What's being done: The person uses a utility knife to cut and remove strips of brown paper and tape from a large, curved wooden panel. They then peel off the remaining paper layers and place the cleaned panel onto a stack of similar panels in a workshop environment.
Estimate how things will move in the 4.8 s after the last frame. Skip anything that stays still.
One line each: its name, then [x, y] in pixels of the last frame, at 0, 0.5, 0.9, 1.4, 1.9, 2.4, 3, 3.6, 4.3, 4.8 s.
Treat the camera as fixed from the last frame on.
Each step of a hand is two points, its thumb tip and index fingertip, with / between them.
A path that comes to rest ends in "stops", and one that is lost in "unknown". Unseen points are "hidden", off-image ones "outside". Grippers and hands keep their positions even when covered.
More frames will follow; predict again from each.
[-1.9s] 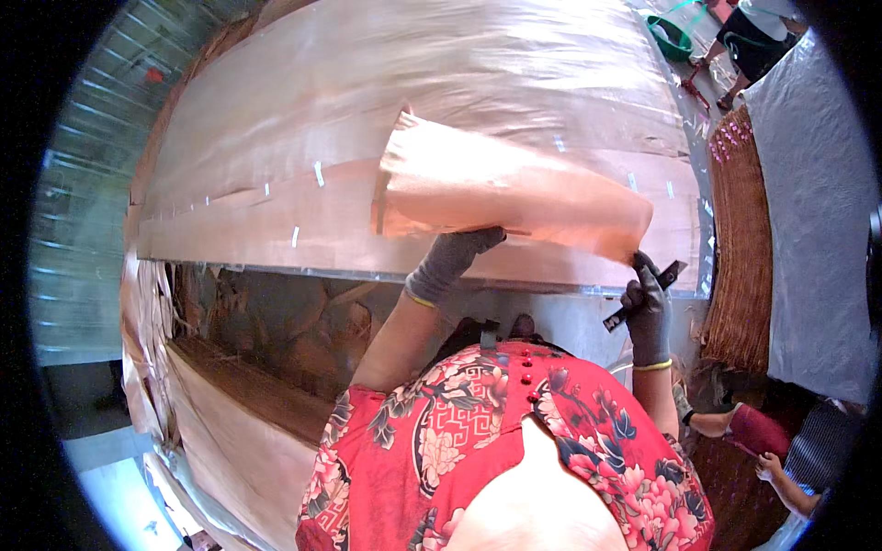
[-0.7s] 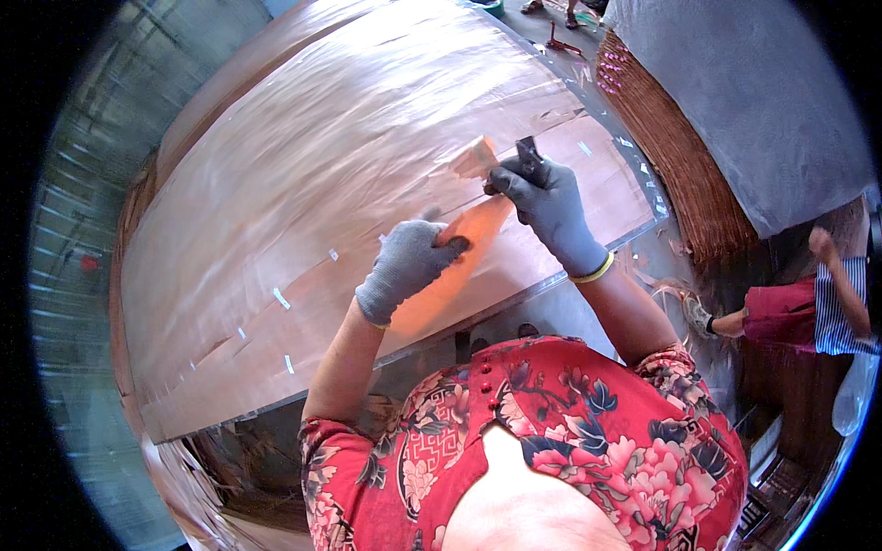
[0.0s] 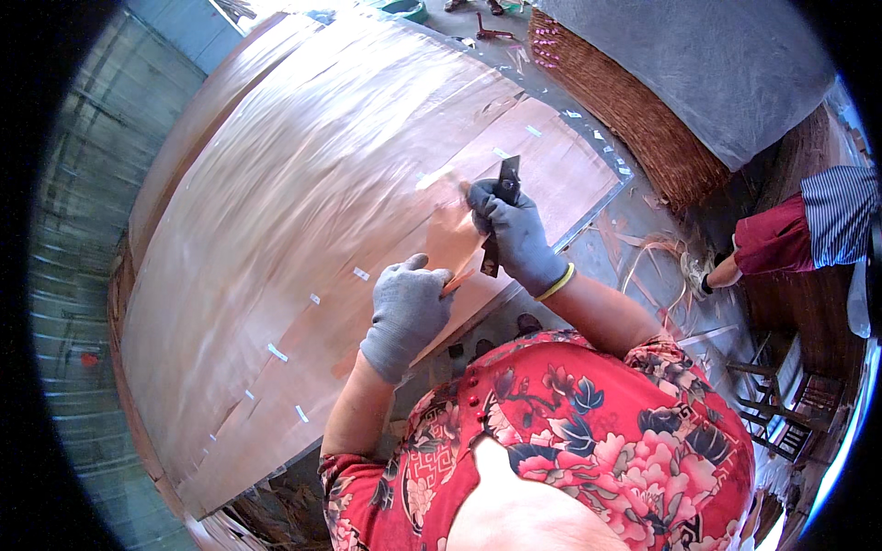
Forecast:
thin brown veneer sheet: [449, 240] [400, 203] [457, 183] [480, 160] [464, 155] [462, 156] [465, 149] [472, 137] [481, 126] [481, 126]
black utility knife: [500, 216] [580, 228] [594, 179] [562, 127] [589, 85] [605, 110] [497, 122] [515, 136] [499, 144] [458, 146]
left hand: [450, 283]/[448, 278] [342, 193]/[345, 181] [379, 168]/[389, 162] [415, 201]/[414, 196] [431, 187]/[430, 190] [432, 187]/[430, 190] [447, 175]/[442, 178] [502, 182]/[508, 202] [459, 158]/[433, 140] [456, 156]/[423, 138]
right hand: [475, 191]/[470, 198] [571, 196]/[555, 192] [585, 148]/[559, 166] [548, 134]/[552, 140] [574, 70]/[566, 73] [593, 93]/[584, 100] [500, 129]/[497, 134] [494, 120]/[493, 131] [481, 142]/[490, 143] [473, 149]/[475, 147]

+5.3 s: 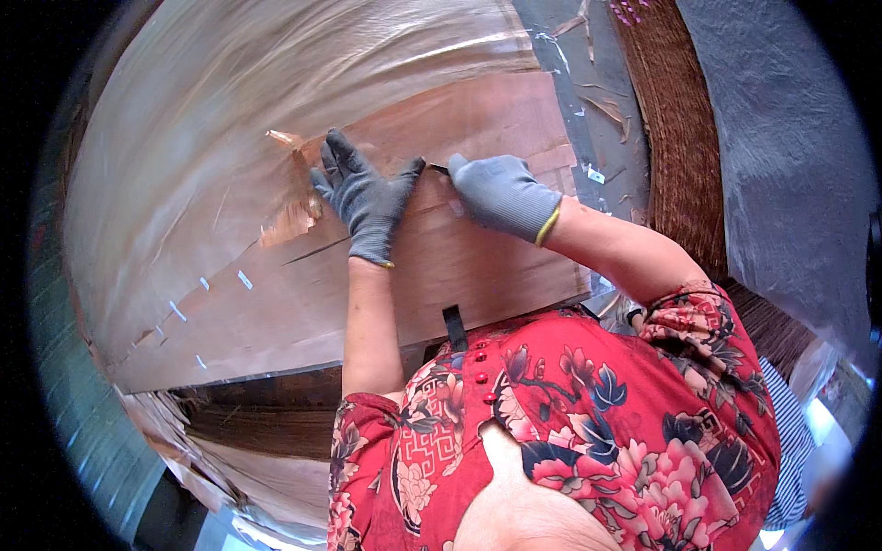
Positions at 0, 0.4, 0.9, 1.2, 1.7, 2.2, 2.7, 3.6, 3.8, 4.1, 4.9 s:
thin brown veneer sheet: [425, 141] [425, 141] [425, 141] [425, 141] [425, 141] [425, 141] [425, 141] [359, 171] [351, 171] [386, 179] hidden
black utility knife: [442, 169] [521, 174] [627, 153] [469, 112] [426, 106] [554, 76] [594, 72] [488, 83] [491, 85] [487, 83] [475, 85]
left hand: [415, 164]/[331, 134] [411, 169]/[327, 138] [416, 164]/[332, 135] [422, 162]/[330, 136] [423, 164]/[330, 135] [417, 170]/[333, 136] [416, 165]/[326, 134] [349, 218]/[299, 140] [334, 194]/[275, 127] [315, 155]/[270, 114] [463, 139]/[422, 86]
right hand: [468, 185]/[468, 178] [550, 174]/[543, 168] [637, 155]/[631, 149] [484, 118]/[482, 111] [404, 126]/[405, 123] [530, 81]/[530, 79] [568, 75]/[565, 73] [477, 114]/[493, 94] [482, 110]/[499, 95] [478, 111]/[491, 94] [472, 112]/[482, 100]

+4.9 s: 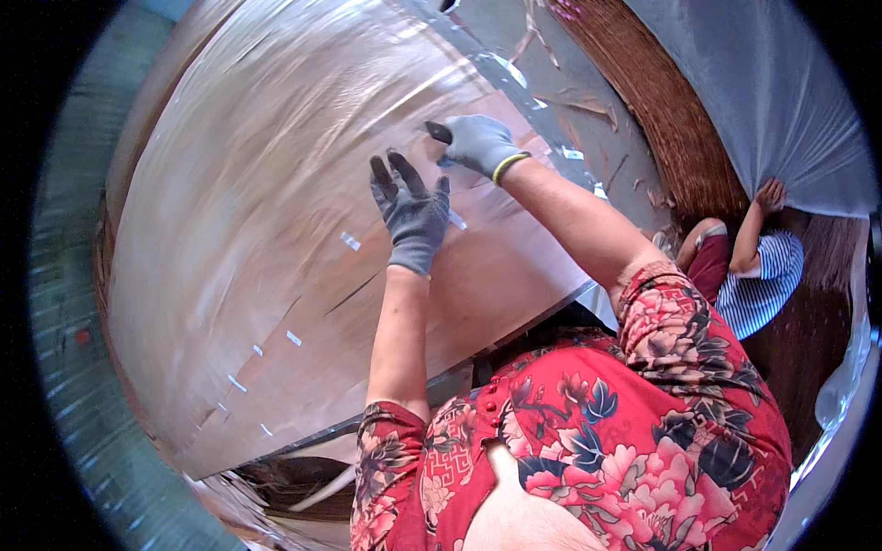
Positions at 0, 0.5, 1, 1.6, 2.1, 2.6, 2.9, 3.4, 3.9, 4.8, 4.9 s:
black utility knife: [441, 134] [512, 174] [505, 165] [491, 114] [499, 133] [513, 141] [507, 143] [535, 187] [363, 129] [351, 202] [351, 202]
white tape strip: [572, 154] [572, 154] [572, 154] [572, 154] [572, 154] [572, 154] [572, 154] [572, 154] [572, 154] [545, 172] [548, 172]
left hand: [443, 180]/[392, 149] [419, 203]/[382, 171] [444, 153]/[399, 118] [480, 143]/[465, 116] [478, 144]/[464, 117] [478, 139]/[450, 115] [493, 141]/[453, 114] [493, 142]/[452, 115] [485, 137]/[440, 117] [477, 150]/[432, 122] [476, 153]/[432, 124]
right hand: [445, 157]/[452, 144] [498, 145]/[492, 149] [494, 143]/[493, 120] [494, 124]/[503, 122] [505, 147]/[514, 139] [515, 150]/[520, 159] [514, 158]/[521, 156] [546, 207]/[552, 201] [366, 137]/[366, 139] [552, 183]/[550, 185] [555, 184]/[555, 186]

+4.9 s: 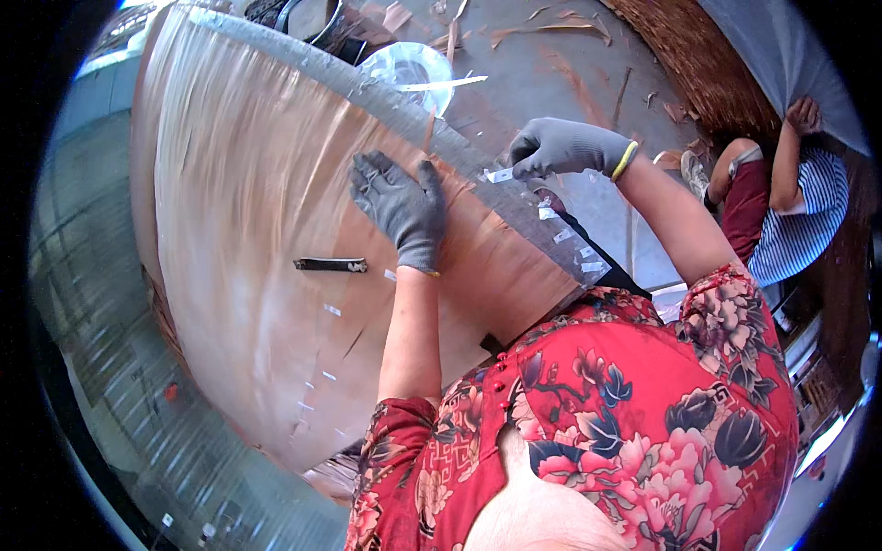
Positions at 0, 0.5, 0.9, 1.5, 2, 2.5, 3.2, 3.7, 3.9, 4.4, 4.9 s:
black utility knife: [331, 264] [331, 264] [331, 264] [331, 264] [331, 264] [331, 264] [331, 264] [330, 261] [325, 277] [320, 326] [317, 328]
white tape strip: [500, 175] [512, 200] [469, 238] [429, 265] [428, 151] [427, 144] [451, 159] [398, 169] stops
left hand: [428, 165]/[373, 153] [425, 157]/[378, 143] [361, 267]/[449, 208] [378, 258]/[379, 247] [376, 117]/[375, 114] [383, 111]/[344, 100] [479, 165]/[415, 107] [346, 231]/[335, 198] [342, 268]/[344, 247] [343, 306]/[339, 302] [342, 309]/[333, 301]
right hand: [521, 175]/[525, 172] [528, 206]/[522, 204] [470, 256]/[470, 249] [467, 283]/[479, 286] [466, 181]/[485, 198] [469, 174]/[502, 181] [482, 183]/[495, 185] [508, 204]/[507, 207] [464, 211]/[474, 220] [336, 258]/[350, 245] [336, 250]/[347, 224]

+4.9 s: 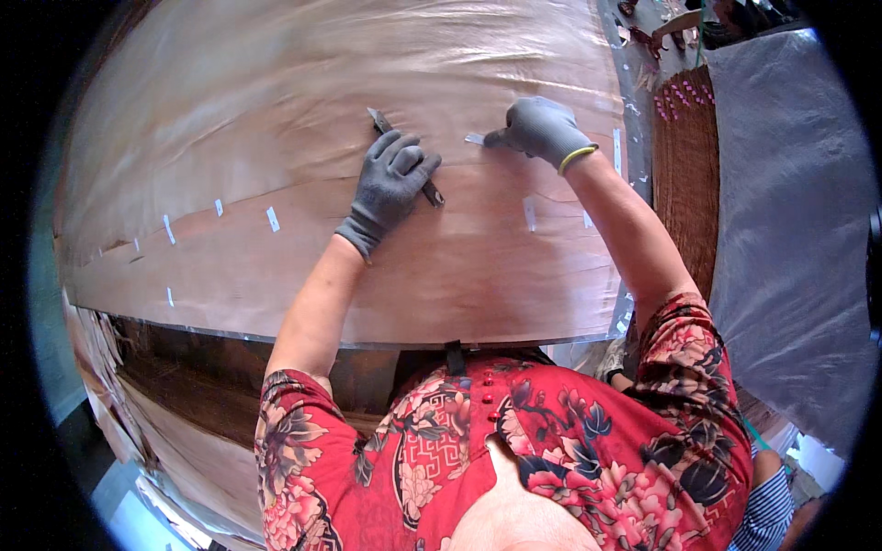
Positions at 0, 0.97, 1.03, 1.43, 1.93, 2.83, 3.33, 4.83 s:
black utility knife: [407, 157] [428, 144] [426, 148] [417, 151] [415, 152] [405, 154] stops
left hand: [422, 175]/[437, 159] [447, 169]/[467, 149] [443, 170]/[462, 149] [433, 171]/[448, 148] [423, 163]/[444, 140] [534, 226]/[573, 196] [647, 287]/[661, 255] [665, 209]/[656, 189]
right hand: [489, 137]/[518, 136] [599, 118]/[613, 88] [591, 121]/[605, 89] [563, 220]/[581, 157] [536, 319]/[537, 258] [635, 220]/[640, 203] [578, 133]/[571, 130] [583, 192]/[568, 192]

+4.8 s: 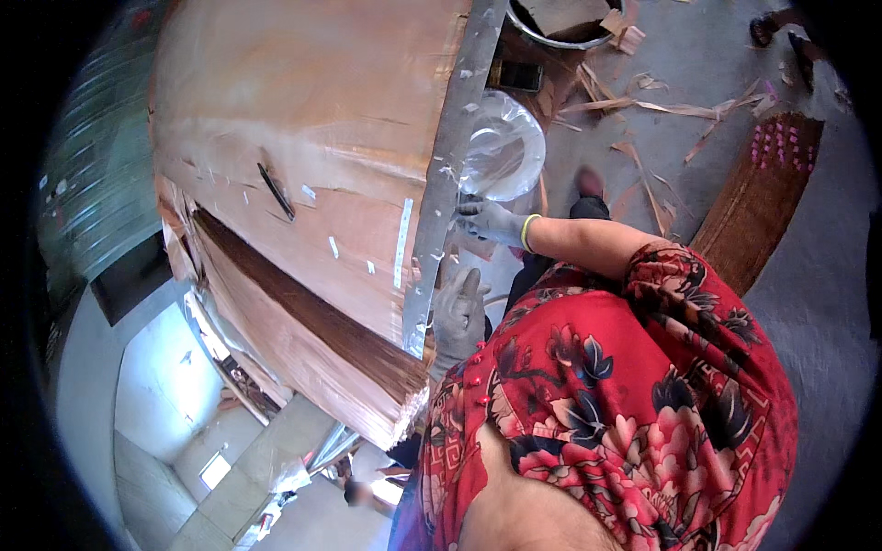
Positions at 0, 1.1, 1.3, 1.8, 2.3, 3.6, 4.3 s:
long white tape strip: hidden [657, 114] [585, 100] [556, 135] [605, 38] [458, 51] outside
left hand: [479, 296]/[475, 271] [556, 215]/[560, 197] [562, 209]/[558, 209] [555, 206]/[524, 125] [566, 76]/[579, 96] [395, 118]/[424, 138] outside
right hand: [459, 223]/[448, 217] [723, 143]/[706, 85] [584, 198]/[567, 163] [591, 144]/[578, 112] [593, 86]/[559, 25] [587, 42]/[570, 12] outside

